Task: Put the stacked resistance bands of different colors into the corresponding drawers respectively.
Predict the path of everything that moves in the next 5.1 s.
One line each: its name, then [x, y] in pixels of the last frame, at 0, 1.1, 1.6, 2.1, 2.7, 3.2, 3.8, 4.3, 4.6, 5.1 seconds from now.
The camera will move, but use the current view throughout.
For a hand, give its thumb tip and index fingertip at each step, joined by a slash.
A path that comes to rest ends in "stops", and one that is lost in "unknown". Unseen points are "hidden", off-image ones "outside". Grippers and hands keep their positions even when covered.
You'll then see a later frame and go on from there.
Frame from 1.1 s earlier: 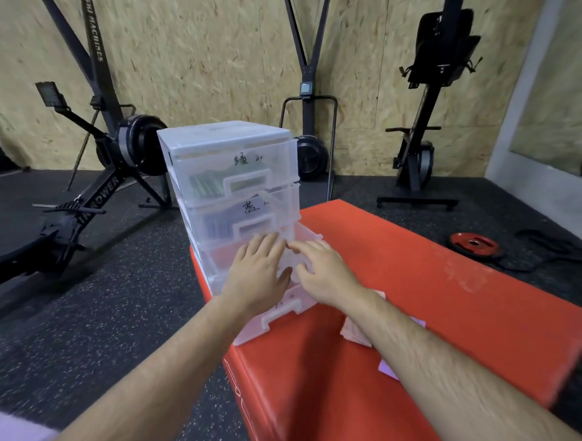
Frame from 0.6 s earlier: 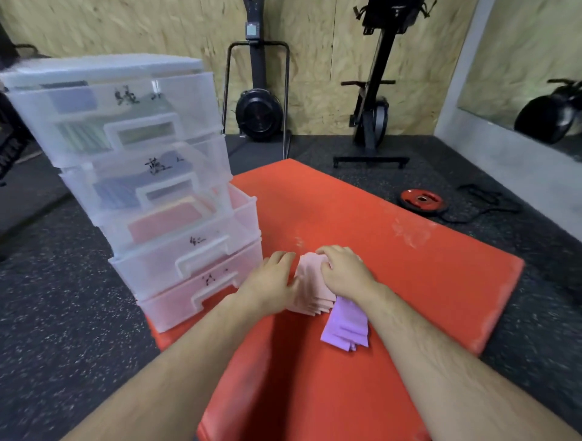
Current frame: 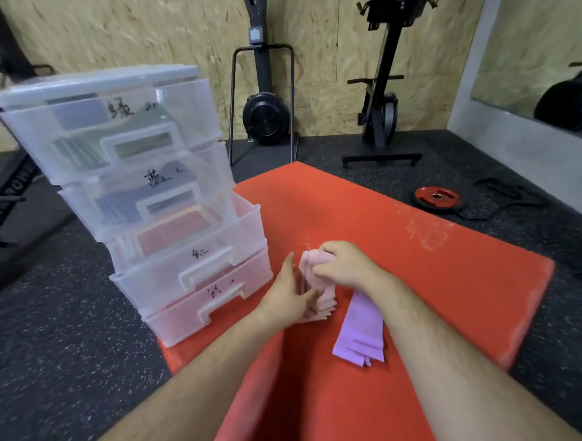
stack of pink resistance bands: [317, 286] [176, 221] [188, 243] hidden hidden hidden hidden hidden hidden hidden
stack of purple resistance bands: [361, 329] [361, 329] [361, 329] [361, 329] [361, 329] [361, 329] [370, 329] [330, 286] [249, 280] [187, 274]
clear plastic drawer labeled 紅 (red): [193, 256] [193, 256] [193, 256] [189, 254] [177, 233] stops
left hand: [322, 288]/[294, 254] [151, 238]/[170, 215] [179, 243]/[181, 235] [175, 274]/[171, 274] [178, 273]/[169, 249] [293, 298]/[290, 265] [358, 324]/[340, 298] [328, 302]/[310, 295] [232, 296]/[225, 273] [161, 290]/[171, 288]
right hand: [318, 271]/[323, 267] [216, 216]/[211, 205] [216, 233]/[212, 223] [236, 246]/[228, 239] [219, 250]/[203, 222] [315, 299]/[298, 272] [379, 304]/[371, 299] [355, 262]/[346, 263] [293, 263]/[296, 241] [212, 260]/[205, 260]

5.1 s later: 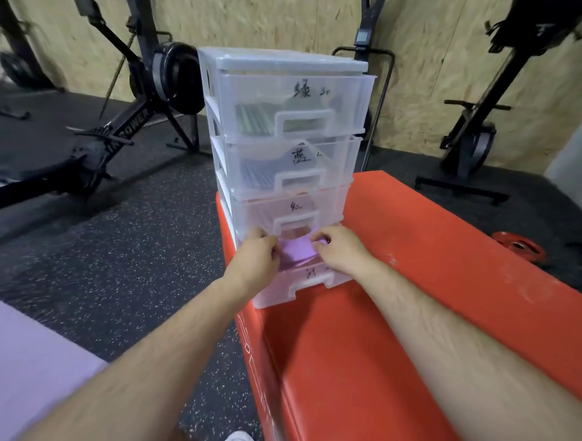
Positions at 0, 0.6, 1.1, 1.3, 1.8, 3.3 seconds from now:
stack of purple resistance bands: [296, 250] [285, 260] hidden hidden hidden hidden
clear plastic drawer labeled 紅 (red): [291, 210] [291, 210] [291, 210] [291, 210] [285, 206] [273, 207]
clear plastic drawer labeled 紫 (purple): [305, 276] [299, 272] [277, 243] [272, 241] [267, 233] [267, 233]
left hand: [266, 257]/[274, 259] [232, 264]/[234, 242] [241, 260]/[237, 225] [242, 256]/[239, 225] [247, 215]/[236, 204] [243, 98]/[230, 75]
right hand: [314, 244]/[307, 242] [272, 304]/[268, 286] [257, 280]/[256, 249] [253, 279]/[254, 246] [259, 255]/[255, 218] [264, 142]/[252, 88]

